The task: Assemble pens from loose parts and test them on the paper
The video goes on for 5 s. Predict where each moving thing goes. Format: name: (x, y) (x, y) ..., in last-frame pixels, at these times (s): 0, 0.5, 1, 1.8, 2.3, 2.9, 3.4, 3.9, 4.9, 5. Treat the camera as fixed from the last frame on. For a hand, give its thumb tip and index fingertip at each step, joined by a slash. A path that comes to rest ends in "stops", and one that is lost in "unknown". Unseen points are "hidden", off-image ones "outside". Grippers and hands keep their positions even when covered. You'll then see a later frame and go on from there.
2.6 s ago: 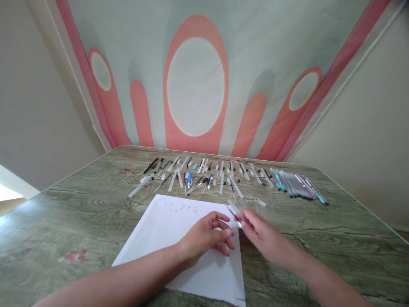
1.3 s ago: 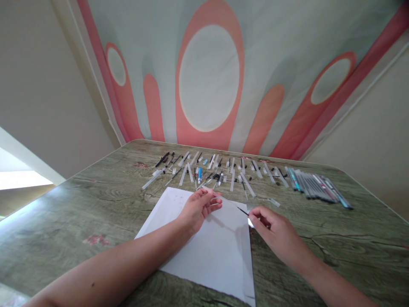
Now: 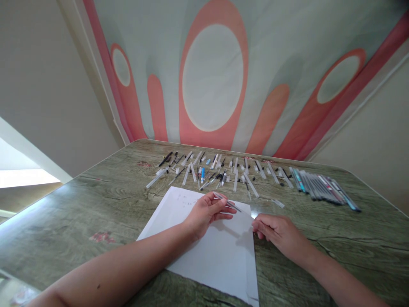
translucent pen barrel: (224, 201) (223, 200) (226, 204) (224, 201) (226, 202) (229, 204) stops
black pen end plug: hidden hidden hidden (281, 182) (259, 219) stops
right hand: (254, 223)/(259, 237) (253, 224)/(253, 231) (250, 230)/(253, 237) (284, 184)/(283, 187) (261, 223)/(255, 215) (262, 227)/(261, 225) stops

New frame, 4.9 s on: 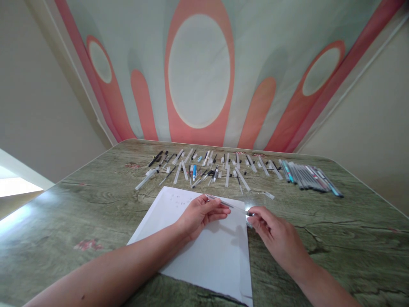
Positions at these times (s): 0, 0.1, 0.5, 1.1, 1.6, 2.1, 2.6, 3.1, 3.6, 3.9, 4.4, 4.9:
right hand: (252, 220)/(251, 218) (251, 220)/(252, 218) (251, 221)/(250, 221) (251, 222)/(251, 220) (250, 223)/(250, 219) (251, 222)/(250, 222) (252, 222)/(250, 219) (252, 222)/(249, 222) (253, 221)/(251, 224) (252, 223)/(251, 228) (251, 222)/(254, 234) (252, 221)/(253, 230)

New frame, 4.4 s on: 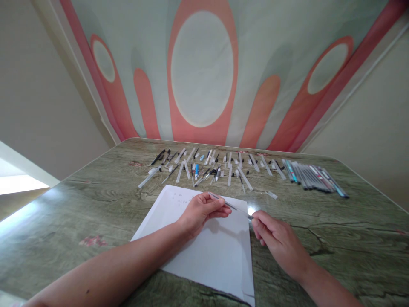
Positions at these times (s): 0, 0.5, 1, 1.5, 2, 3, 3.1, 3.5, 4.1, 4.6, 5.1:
translucent pen barrel: (224, 202) (225, 201) (253, 224) (300, 213) (269, 211) (263, 215) stops
black pen end plug: (251, 217) (251, 214) (283, 233) (336, 223) (292, 211) (281, 214) (281, 214) (281, 214) stops
white sheet of paper: (200, 236) (200, 236) (200, 236) (211, 242) (220, 247) stops
left hand: (224, 200)/(222, 203) (224, 200)/(224, 203) (237, 216)/(243, 224) (240, 301)/(256, 269) outside/(275, 270) outside/(275, 269) outside/(276, 269) unknown
right hand: (253, 222)/(256, 234) (254, 220)/(256, 229) (246, 227)/(238, 217) (274, 203)/(275, 205) (249, 210)/(248, 212) (244, 214)/(246, 219) stops

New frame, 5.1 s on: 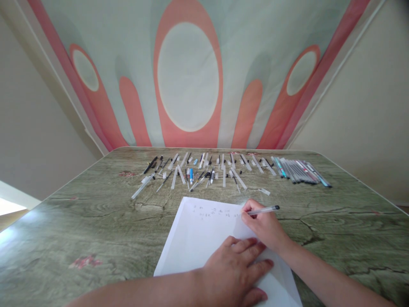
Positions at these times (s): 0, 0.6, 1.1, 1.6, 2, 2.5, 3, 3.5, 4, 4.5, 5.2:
translucent pen barrel: (261, 211) (261, 211) (263, 211) (249, 221) (225, 221) (221, 212) (219, 219) (218, 219) (223, 220) (240, 230) (240, 230)
black pen end plug: (277, 207) (278, 209) (281, 211) (249, 246) (215, 246) (213, 246) (211, 246) (214, 249) (216, 250) (220, 262) (220, 262)
small pen tip cone: hidden hidden hidden hidden hidden (254, 190) (240, 205) (235, 218) (241, 212) (251, 210) (251, 211)
white sheet of paper: (223, 251) (223, 251) (223, 251) (210, 242) (212, 238) stops
left hand: (272, 303)/(275, 264) (272, 303)/(276, 264) (272, 304)/(274, 263) (244, 239)/(244, 227) (238, 223)/(238, 221) (230, 212)/(233, 209) (234, 215)/(238, 219) (233, 217)/(231, 226) (237, 220)/(238, 225) (242, 225)/(252, 235) (243, 225)/(252, 235)
right hand: (243, 212)/(245, 216) (243, 211)/(245, 215) (244, 209)/(244, 212) (254, 209)/(244, 197) (258, 202)/(248, 194) (257, 189)/(258, 193) (241, 205)/(241, 211) (239, 220)/(237, 222) (244, 215)/(243, 218) (255, 206)/(252, 210) (254, 209)/(250, 212)

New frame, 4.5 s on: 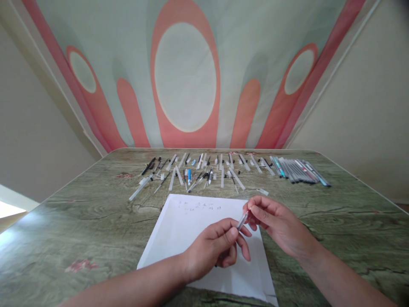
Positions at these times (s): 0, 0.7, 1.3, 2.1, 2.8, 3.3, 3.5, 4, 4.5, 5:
translucent pen cap: (263, 191) (263, 191) (263, 191) (263, 191) (263, 191) (263, 191) (263, 191) (262, 190) (248, 207) (245, 213)
right hand: (252, 207)/(249, 212) (250, 211)/(247, 214) (251, 211)/(248, 215) (251, 214)/(249, 217) (251, 214)/(250, 216) (249, 217)/(248, 220) (259, 200)/(257, 202) (263, 193)/(262, 193) (254, 204)/(248, 204) (250, 209)/(245, 206)

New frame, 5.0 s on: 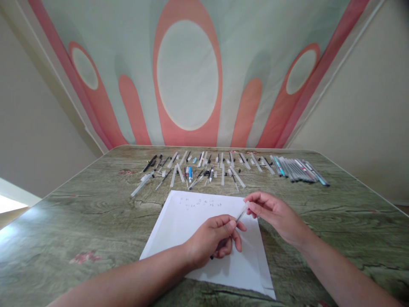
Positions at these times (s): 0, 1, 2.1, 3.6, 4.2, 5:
translucent pen barrel: (231, 229) (233, 235) (255, 225) (238, 208) (304, 186) (305, 178)
black pen end plug: (212, 257) (231, 263) (248, 243) hidden (312, 202) hidden
translucent pen cap: (245, 209) (234, 205) (261, 208) (241, 180) (297, 174) hidden
left hand: (236, 219)/(244, 231) (238, 219)/(241, 225) (251, 238)/(245, 204) (241, 220)/(239, 232) (240, 257)/(247, 240) (241, 258)/(246, 238)
right hand: (250, 206)/(245, 203) (237, 215)/(228, 209) (266, 195)/(263, 228) (243, 208)/(232, 209) (302, 186)/(299, 186) unknown

